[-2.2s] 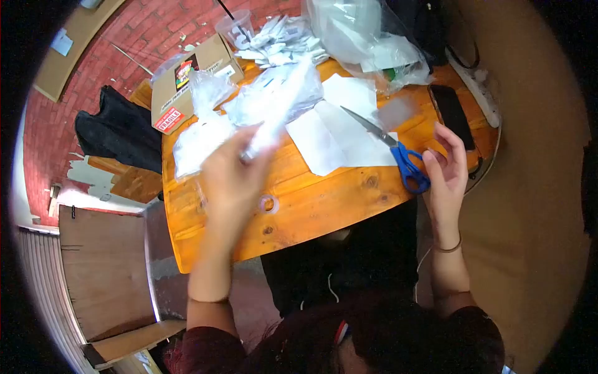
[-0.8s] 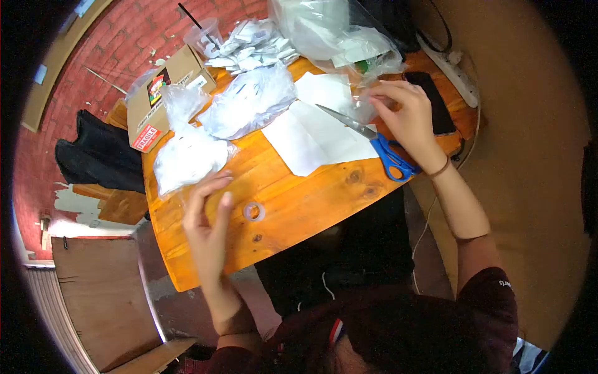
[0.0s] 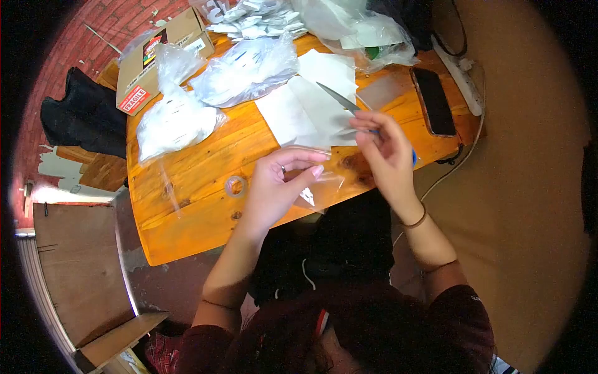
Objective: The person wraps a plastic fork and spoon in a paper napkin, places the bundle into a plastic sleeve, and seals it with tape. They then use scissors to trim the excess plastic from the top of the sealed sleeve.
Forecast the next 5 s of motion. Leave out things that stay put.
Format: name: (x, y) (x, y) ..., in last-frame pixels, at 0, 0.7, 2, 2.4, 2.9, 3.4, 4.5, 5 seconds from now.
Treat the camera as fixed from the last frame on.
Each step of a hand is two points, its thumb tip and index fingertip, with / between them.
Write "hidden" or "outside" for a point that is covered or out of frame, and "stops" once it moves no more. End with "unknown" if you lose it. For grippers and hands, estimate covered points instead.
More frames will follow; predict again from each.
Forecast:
clear plastic sleeve: (316, 178) (307, 186) (292, 157) (299, 163) (299, 180) (298, 145) (279, 180) (279, 180)
white paper napkin: (294, 114) (294, 114) (294, 114) (294, 114) (294, 114) (294, 114) (288, 94) (301, 109)
left hand: (319, 170)/(323, 159) (313, 214)/(325, 172) (237, 138)/(221, 137) (240, 132)/(209, 115) (293, 169)/(267, 143) (250, 191)/(224, 171) (234, 178)/(216, 156) (270, 140)/(257, 119)
right hand: (356, 139)/(357, 120) (314, 157)/(310, 107) (372, 159)/(378, 133) (367, 205)/(362, 179) (305, 205)/(296, 162) (304, 147)/(288, 122) (278, 111)/(285, 106) (319, 93)/(319, 104)

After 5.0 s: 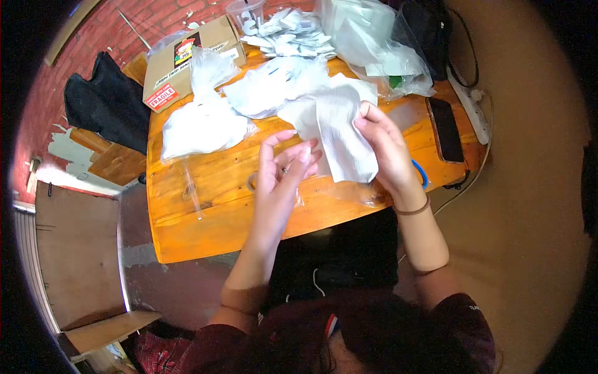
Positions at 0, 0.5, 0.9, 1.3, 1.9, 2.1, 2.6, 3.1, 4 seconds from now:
white paper napkin: (336, 129) (355, 187) (321, 172) (328, 173) (230, 184) (226, 214) (225, 199) (215, 184) (252, 163)
left hand: (307, 153)/(294, 133) (309, 163)/(306, 153) (278, 151)/(286, 149) (307, 177)/(297, 148) (214, 192)/(224, 173) (211, 207)/(209, 188) (209, 202)/(216, 201) (232, 193)/(223, 174) (263, 168)/(218, 141)
right hand: (355, 117)/(353, 126) (368, 152)/(366, 160) (362, 179)/(363, 132) (358, 176)/(359, 168) (213, 122)/(214, 116) (211, 136)/(208, 129) (215, 116)/(210, 111) (201, 111)/(189, 107) (277, 180)/(288, 173)

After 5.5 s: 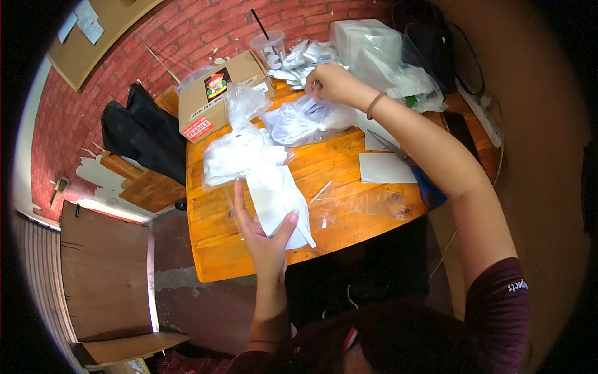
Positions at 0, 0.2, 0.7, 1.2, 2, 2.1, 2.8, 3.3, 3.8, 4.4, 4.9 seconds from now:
white paper napkin: (278, 204) (283, 206) (315, 179) (337, 179) (334, 181) (334, 180) (328, 195) (332, 195) (328, 194) (325, 198) (327, 201)
white plastic spoon: (288, 198) (292, 200) (323, 171) (341, 171) (341, 168) (342, 169) (334, 181) (333, 186) (334, 185) (337, 191) (337, 191)
white plastic fork: hidden hidden (347, 172) (342, 189) (349, 175) (348, 175) (336, 190) stops
left hand: (295, 213)/(238, 183) (300, 213)/(244, 183) (334, 187)/(267, 160) (350, 186)/(286, 157) (350, 186)/(291, 156) (350, 187)/(295, 156) (293, 184)/(316, 166) (293, 185)/(320, 165) (290, 188)/(313, 163) (279, 198)/(311, 167) (298, 190)/(311, 166)
right hand: (319, 94)/(311, 90) (326, 86)/(320, 81) (375, 185)/(375, 170) (371, 200)/(373, 190) (363, 201)/(363, 186) (363, 200)/(362, 185) (359, 207)/(359, 190) (361, 201)/(359, 187) (362, 199)/(361, 184) (357, 205)/(362, 193) (358, 207)/(365, 194)

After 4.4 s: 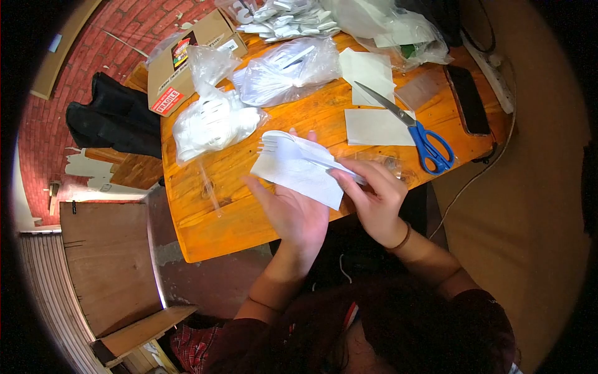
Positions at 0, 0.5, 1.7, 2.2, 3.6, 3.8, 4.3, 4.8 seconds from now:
clear plastic sleeve: (363, 160) (363, 160) (363, 160) (363, 160) (363, 160) (363, 160) (363, 160) (351, 171)
white paper napkin: (299, 170) (303, 172) (303, 164) (297, 162) (339, 197) (379, 159) (414, 132) (472, 123)
white plastic spoon: (313, 161) (313, 161) (310, 162) (303, 165) hidden hidden (412, 141) (468, 132)
white plastic fork: (313, 159) (313, 159) (310, 161) (303, 163) (339, 198) (380, 166) (414, 137) (472, 129)
left hand: (244, 175)/(281, 133) (269, 161)/(284, 131) (270, 145)/(264, 120) (266, 146)/(247, 137) (326, 176)/(328, 157) (248, 157)/(239, 139) (290, 163)/(274, 156) (390, 174)/(388, 160)
right hand: (338, 177)/(345, 162) (340, 180)/(348, 165) (334, 184)/(334, 166) (337, 194)/(337, 172) (347, 207)/(346, 199) (383, 170)/(377, 168) (419, 135)/(408, 136) (479, 133)/(467, 125)

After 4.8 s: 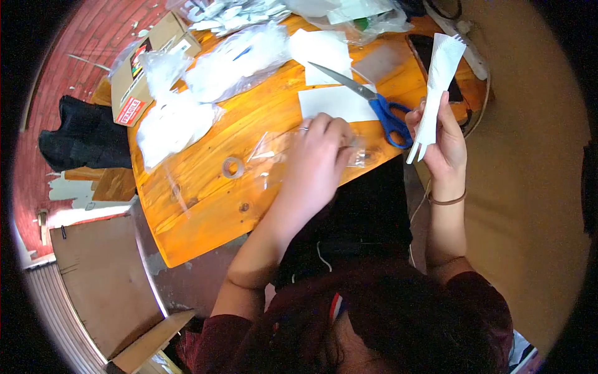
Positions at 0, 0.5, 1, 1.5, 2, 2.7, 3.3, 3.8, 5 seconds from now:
clear plastic sleeve: (304, 154) (309, 148) (324, 175) (370, 161) (340, 121) (299, 181) (295, 195) (309, 192) (311, 191)
white paper napkin: (436, 89) (386, 123) (396, 119) (462, 116) (467, 114) (443, 79) (413, 42) (368, 42) (348, 68)
white plastic spoon: (434, 98) hidden hidden hidden hidden (436, 88) (402, 55) (361, 54) (344, 77)
white plastic fork: (437, 95) (386, 128) (397, 122) (462, 118) (465, 117) (442, 88) (412, 54) (367, 53) (349, 75)
left hand: (351, 153)/(346, 138) (335, 147)/(326, 136) (307, 168)/(301, 164) (316, 181)/(316, 180) (257, 136)/(238, 114) (296, 144)/(258, 99) (325, 183)/(232, 116) (331, 195)/(260, 114) (322, 167)/(270, 109)
right hand: (446, 98)/(431, 91) (389, 148)/(388, 143) (396, 140)/(400, 133) (460, 126)/(461, 127) (460, 126)/(456, 122) (443, 100)/(432, 77) (406, 76)/(408, 31) (375, 79)/(369, 37) (344, 102)/(335, 73)

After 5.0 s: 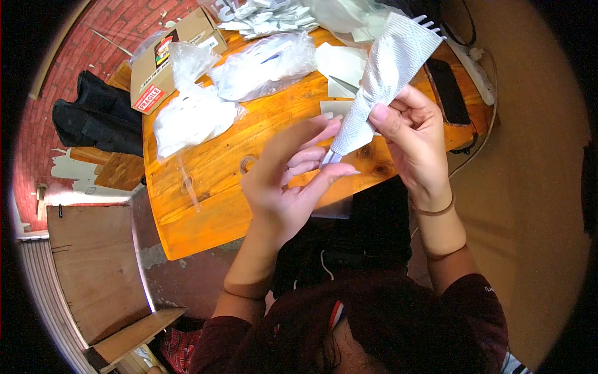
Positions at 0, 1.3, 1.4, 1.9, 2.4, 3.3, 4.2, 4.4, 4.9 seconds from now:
clear plastic sleeve: (333, 192) (331, 189) (331, 190) (326, 182) (326, 178) (322, 173) (328, 174) (327, 171) (322, 158)
white paper napkin: (381, 84) (344, 100) (330, 110) (337, 108) (348, 96) (325, 94) (328, 126) (324, 131) (322, 139)
white plastic spoon: (377, 92) hidden hidden (337, 108) hidden hidden hidden hidden hidden
white plastic fork: (381, 90) (344, 107) (331, 114) (337, 113) (345, 101) (325, 99) (328, 129) (325, 133) (322, 142)
left hand: (346, 170)/(311, 110) (356, 177)/(313, 96) (360, 177)/(312, 90) (349, 166)/(273, 78) (323, 154)/(309, 122) (323, 134)/(329, 126) (330, 130)/(332, 123) (334, 132)/(330, 122) (324, 127)/(328, 124)
right hand: (375, 113)/(369, 87) (353, 133)/(340, 105) (344, 135)/(331, 108) (339, 137)/(333, 119) (350, 119)/(346, 102) (328, 121)/(326, 100) (336, 105)/(334, 74) (332, 111)/(328, 83) (350, 99)/(340, 85)

